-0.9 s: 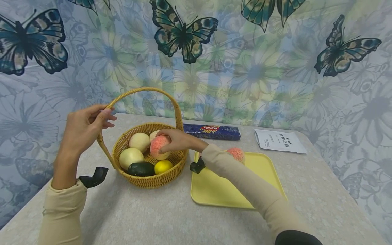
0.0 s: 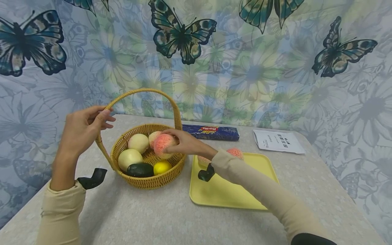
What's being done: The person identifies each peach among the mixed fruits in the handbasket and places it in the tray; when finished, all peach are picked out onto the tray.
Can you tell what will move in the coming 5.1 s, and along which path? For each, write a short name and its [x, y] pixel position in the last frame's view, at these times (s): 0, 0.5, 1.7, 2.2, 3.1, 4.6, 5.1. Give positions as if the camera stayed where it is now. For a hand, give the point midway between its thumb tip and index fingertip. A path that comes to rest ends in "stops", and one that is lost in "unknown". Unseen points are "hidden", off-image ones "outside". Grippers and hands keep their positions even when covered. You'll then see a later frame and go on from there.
pink and cream peach: [165, 146] [171, 146] [192, 151] [200, 154] [213, 154] [236, 152] [245, 149]
right hand: [158, 141] [164, 142] [189, 147] [196, 148] [208, 150] [232, 147] [241, 144]

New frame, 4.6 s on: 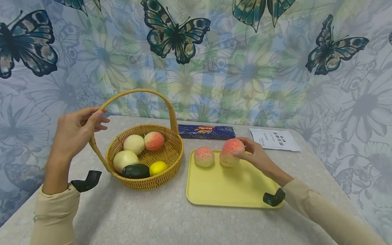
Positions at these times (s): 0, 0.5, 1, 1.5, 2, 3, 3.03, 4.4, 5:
pink and cream peach: [233, 150] [242, 148] [249, 148] [254, 150] [256, 154] [255, 158] stops
right hand: [229, 146] [238, 143] [246, 143] [250, 144] [253, 148] [251, 153] [251, 153] [252, 151] [247, 142]

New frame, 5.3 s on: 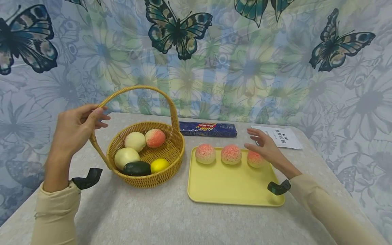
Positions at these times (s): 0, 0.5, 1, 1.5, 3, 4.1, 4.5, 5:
right hand: [241, 136] [227, 132] [206, 133] [192, 133] [159, 132] [146, 127] stops

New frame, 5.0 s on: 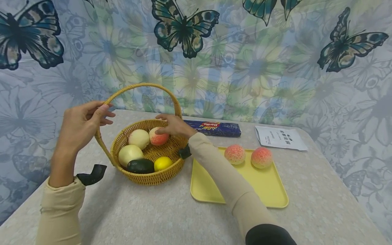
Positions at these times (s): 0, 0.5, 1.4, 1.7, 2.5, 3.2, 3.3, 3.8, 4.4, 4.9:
pink and cream peach: [159, 136] [158, 136] [160, 142] [160, 142] [160, 140] [164, 138] [165, 138] [166, 138] [170, 139] [172, 139]
right hand: [151, 125] [150, 131] [154, 136] [154, 138] [152, 137] [155, 135] [156, 135] [158, 135] [162, 136] [164, 137]

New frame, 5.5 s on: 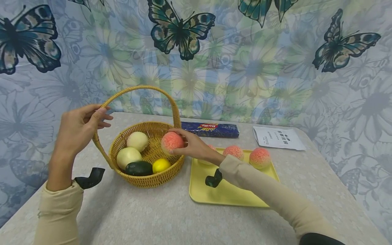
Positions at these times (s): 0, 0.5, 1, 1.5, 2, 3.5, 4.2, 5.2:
pink and cream peach: [172, 144] [177, 143] [182, 147] [190, 150] [198, 155] [209, 173] [210, 175] [208, 176]
right hand: [164, 141] [171, 140] [177, 144] [185, 148] [192, 152] [203, 170] [205, 173] [203, 174]

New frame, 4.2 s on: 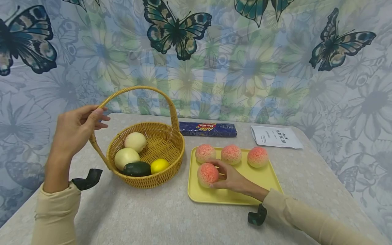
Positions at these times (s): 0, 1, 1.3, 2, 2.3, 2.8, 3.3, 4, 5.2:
right hand: [203, 173] [202, 174] [201, 173] [201, 165] [196, 159] [183, 150] [173, 143] [159, 138] [144, 132]

